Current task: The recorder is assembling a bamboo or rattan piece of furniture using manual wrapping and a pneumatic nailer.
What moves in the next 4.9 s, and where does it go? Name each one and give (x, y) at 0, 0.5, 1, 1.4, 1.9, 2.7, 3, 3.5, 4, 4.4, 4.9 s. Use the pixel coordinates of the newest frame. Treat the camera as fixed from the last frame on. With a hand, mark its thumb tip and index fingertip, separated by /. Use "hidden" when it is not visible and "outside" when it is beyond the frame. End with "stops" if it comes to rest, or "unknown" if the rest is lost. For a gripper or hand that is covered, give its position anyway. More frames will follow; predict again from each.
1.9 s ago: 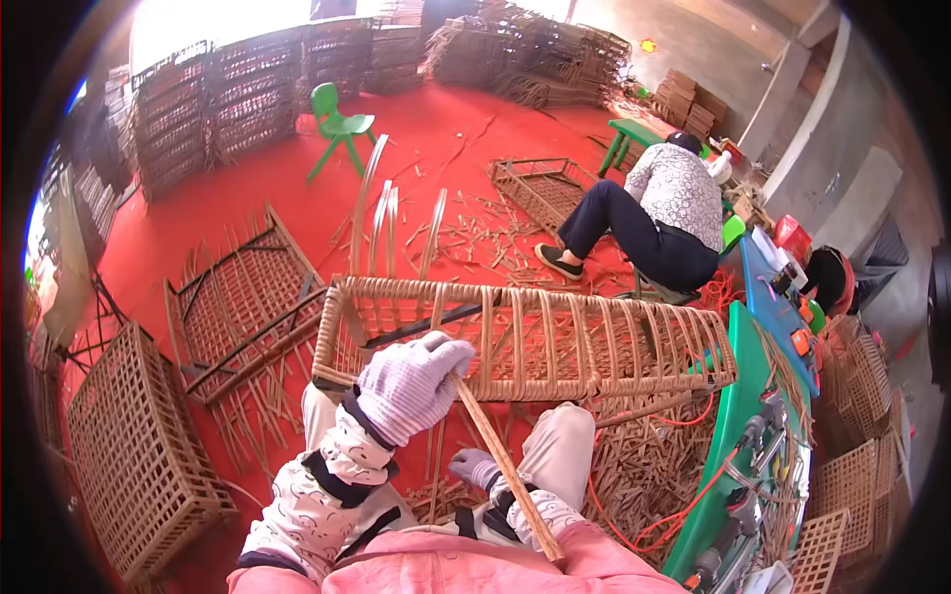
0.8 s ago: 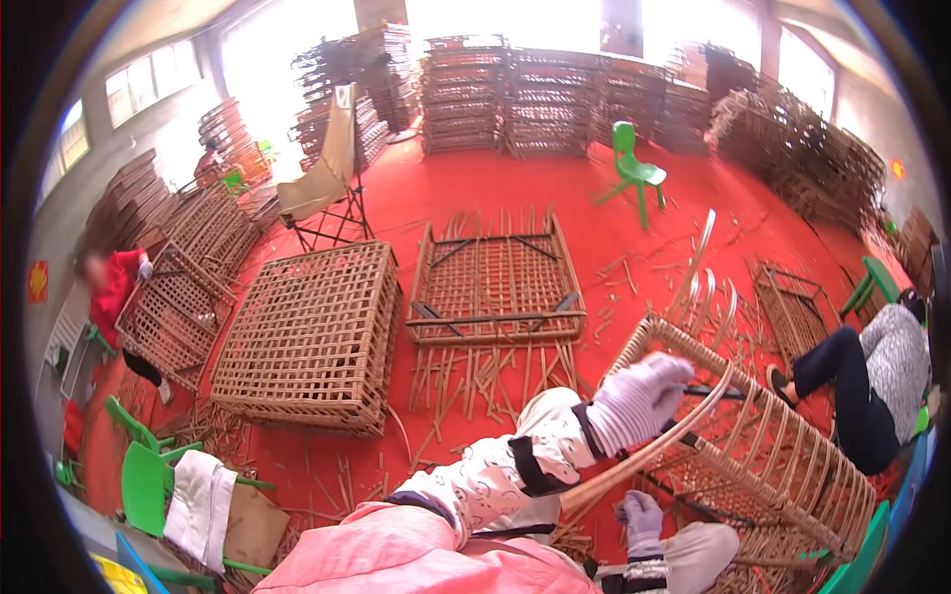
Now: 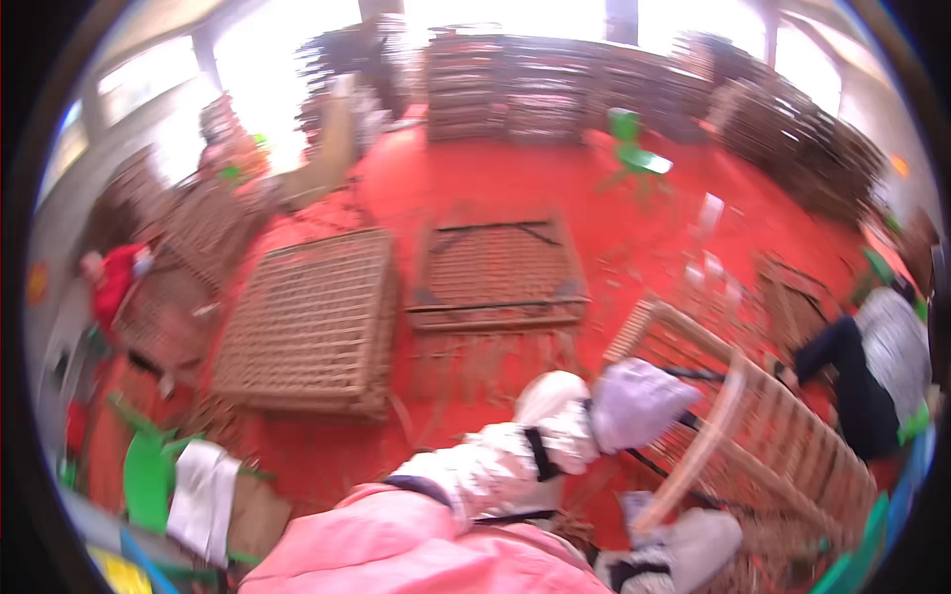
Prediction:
woven rattan furniture frame: (743, 423) (743, 425) (730, 422) (709, 431) (688, 508) (746, 510) (754, 530) (747, 504) (745, 501) (718, 505) (732, 511)
long doubled rattan strip: (698, 445) (698, 445) (698, 445) (698, 445) (632, 501) (746, 463) (793, 439) (668, 507) stops
left hand: (677, 410)/(687, 399) (653, 398)/(659, 394) (643, 393)/(633, 382) (621, 415)/(626, 405) (647, 467)/(651, 449) outside/(705, 593) (757, 270)/(770, 319) (739, 438)/(742, 418) (780, 529)/(812, 513) (737, 537)/(769, 532) (745, 540)/(770, 523)
right hand: (620, 512)/(621, 513) (591, 511)/(593, 513) (598, 518)/(600, 518) (772, 421)/(771, 411) unknown

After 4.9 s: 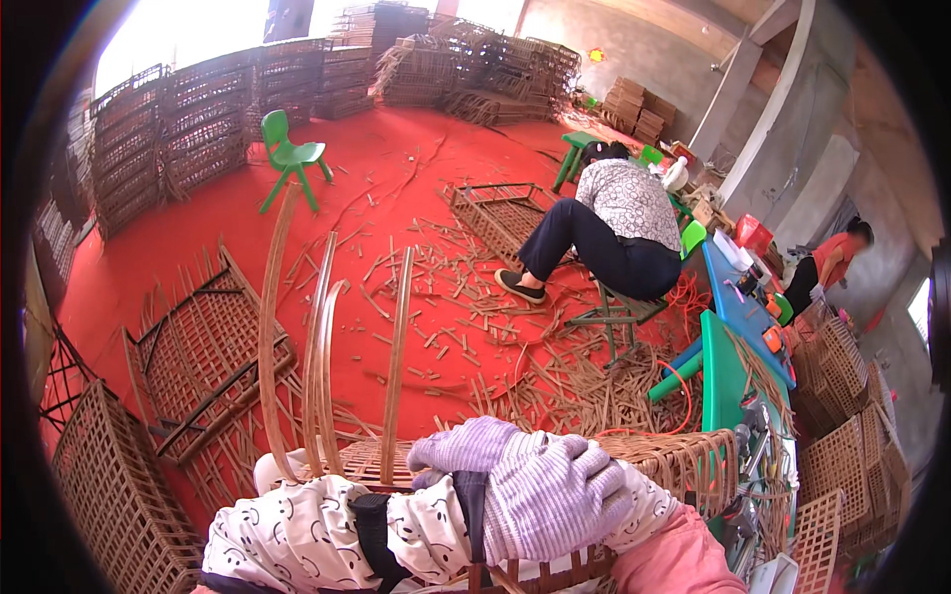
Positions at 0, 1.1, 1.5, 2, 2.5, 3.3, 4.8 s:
woven rattan furniture frame: (572, 468) (525, 522) (514, 523) (514, 526) (501, 525) (524, 526) (506, 459)
long doubled rattan strip: (505, 579) (505, 579) (505, 579) (505, 579) (505, 579) (505, 579) (508, 541)
left hand: (610, 523)/(626, 491) (559, 419)/(551, 414) (554, 424)/(544, 420) (557, 421)/(548, 417) (555, 418)/(547, 414) (560, 406)/(557, 392) (468, 526)/(449, 499)
right hand: (424, 490)/(418, 469) (412, 474)/(390, 440) (405, 489)/(384, 454) (413, 487)/(394, 451) (414, 489)/(394, 453) (525, 411)/(507, 390) (489, 406)/(464, 415)

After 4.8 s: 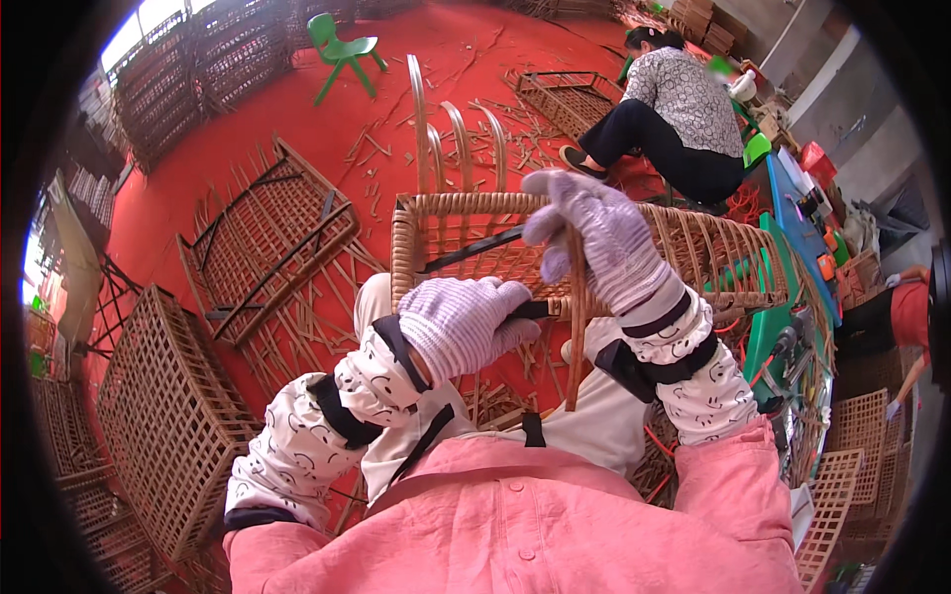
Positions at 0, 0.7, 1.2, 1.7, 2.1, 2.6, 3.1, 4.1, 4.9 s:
woven rattan furniture frame: (572, 260) (589, 254) (588, 252) (592, 247) (589, 260) (583, 258) (579, 252) (577, 239) (585, 241)
long doubled rattan strip: (576, 304) (543, 322) (537, 292) (546, 265) (527, 232) (527, 205) (510, 184) (539, 355) (532, 254)
left hand: (529, 330)/(512, 304) (536, 272)/(525, 257) (535, 248)/(526, 249) (538, 265)/(511, 263) (535, 262)/(523, 263) (550, 255)/(542, 255) (542, 221)/(541, 234) (524, 365)/(530, 344) (541, 242)/(530, 248)
right hand: (562, 181)/(536, 202) (541, 352)/(525, 370) (515, 314)/(506, 320) (518, 259)/(512, 253) (547, 204)/(548, 184) (532, 208)/(543, 185) (538, 231)/(547, 244) (531, 310)/(542, 263) (529, 296)/(547, 262)

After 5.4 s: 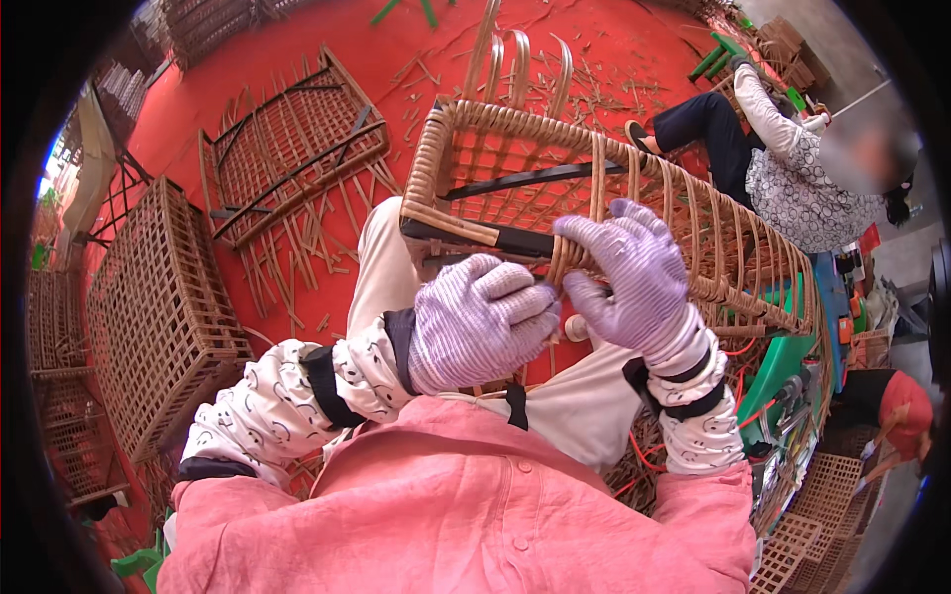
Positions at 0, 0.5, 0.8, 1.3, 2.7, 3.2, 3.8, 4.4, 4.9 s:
woven rattan furniture frame: (617, 208) (618, 211) (630, 209) (632, 213) (607, 214) (661, 254) (594, 204) (542, 210) (532, 189)
long doubled rattan strip: (559, 264) (565, 257) (565, 254) (568, 260) (559, 259) (516, 232) (555, 251) hidden hidden
gray pneumatic nailer with red cap: hidden hidden hidden hidden hidden (768, 486) (750, 487) (740, 345) (727, 320)
left hand: (534, 333)/(544, 316) (548, 222)/(514, 213) (542, 232)/(529, 226) (527, 269)/(545, 252) (540, 285)/(552, 240) (494, 238)/(513, 206) (534, 274)/(533, 237) (552, 307)/(537, 289) (559, 275)/(540, 263)
right hand: (562, 280)/(571, 224) (551, 265)/(580, 241) (551, 264)/(576, 235) (551, 271)/(578, 243) (553, 276)/(574, 231) (712, 429)/(737, 420) (735, 484)/(737, 481) (720, 454)/(733, 374) (701, 429)/(704, 379)

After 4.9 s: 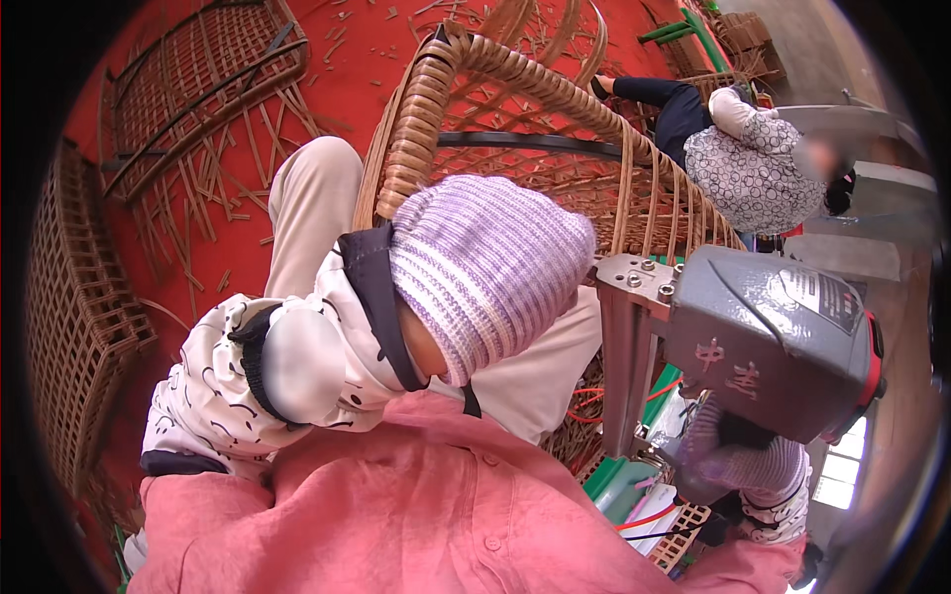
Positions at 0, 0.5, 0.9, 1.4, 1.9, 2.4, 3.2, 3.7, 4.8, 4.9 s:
woven rattan furniture frame: (557, 163) (569, 156) (539, 141) (662, 213) (676, 220) (700, 250) (681, 248) (652, 238) (650, 209) (651, 208)
gray pneumatic nailer with red cap: (743, 356) (757, 361) (732, 333) (703, 438) (671, 445) (669, 459) stops
pink-handled snips: (653, 502) (653, 502) (653, 502) (653, 502) (653, 502) (653, 502) (653, 502) (653, 502) (731, 432) (732, 384)
left hand: (582, 285)/(554, 262) (565, 282)/(537, 258) (555, 298)/(527, 256) (554, 282)/(541, 226) (547, 248)/(563, 213) (532, 238)/(566, 173) (505, 207)/(542, 150) (516, 223)/(532, 159) (562, 224)/(548, 195) (577, 208)/(550, 190)
right hand: (709, 452)/(698, 392) (706, 457)/(700, 397) (702, 445)/(694, 407) (674, 442)/(685, 437) (660, 431)/(676, 436) (586, 256)/(607, 248) (488, 214)/(522, 183) (686, 441)/(697, 441) (714, 434)/(734, 420) (721, 393)/(748, 369)

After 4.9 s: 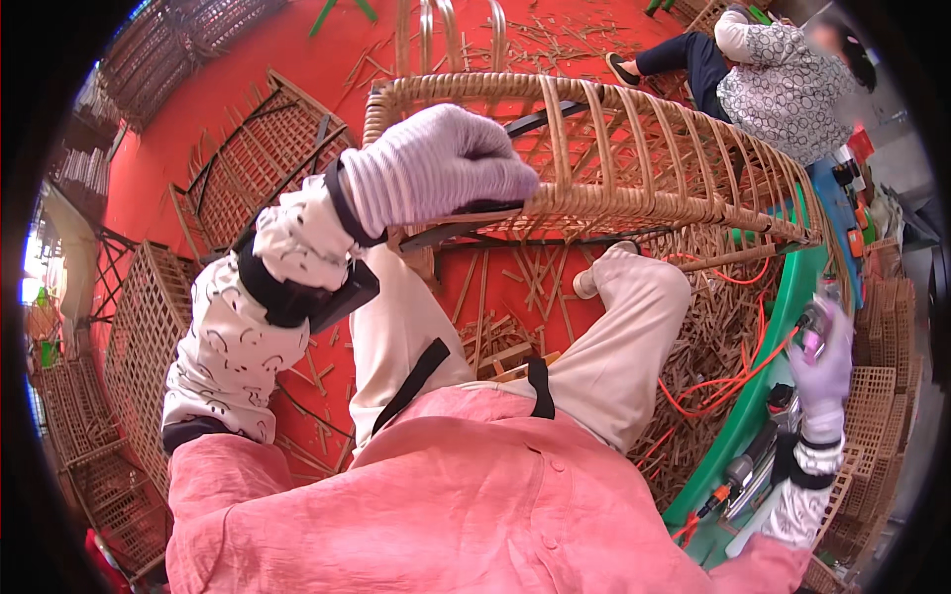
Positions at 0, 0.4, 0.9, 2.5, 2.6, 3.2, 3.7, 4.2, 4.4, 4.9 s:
woven rattan furniture frame: (594, 160) (577, 150) (564, 140) (586, 147) (591, 148) (611, 163) (677, 192) (708, 192) (689, 175) (699, 179)
short doubled rattan strip: (499, 33) (499, 33) (499, 33) (504, 26) (512, 25) (479, 218) (475, 257) (475, 209) (458, 198) (473, 199)
pink-handled snips: (814, 330) (581, 206) (548, 196) hidden hidden hidden (803, 480) hidden hidden hidden
left hand: (516, 190)/(500, 186) (525, 181)/(505, 184) (522, 179)/(511, 183) (512, 40)/(498, 51) (516, 44)/(502, 55) (516, 177)/(521, 163) (511, 251)/(534, 218) (514, 164)/(511, 161) (485, 156)/(489, 165) (490, 182)/(515, 181)
right hand: (806, 345)/(827, 307) (631, 244)/(627, 167) (606, 229)/(590, 153) (535, 230)/(545, 166) (532, 227)/(543, 167) (592, 268)/(586, 254) (496, 296)/(486, 309) (737, 492)/(763, 484) (730, 493)/(760, 475) (738, 489)/(748, 483)

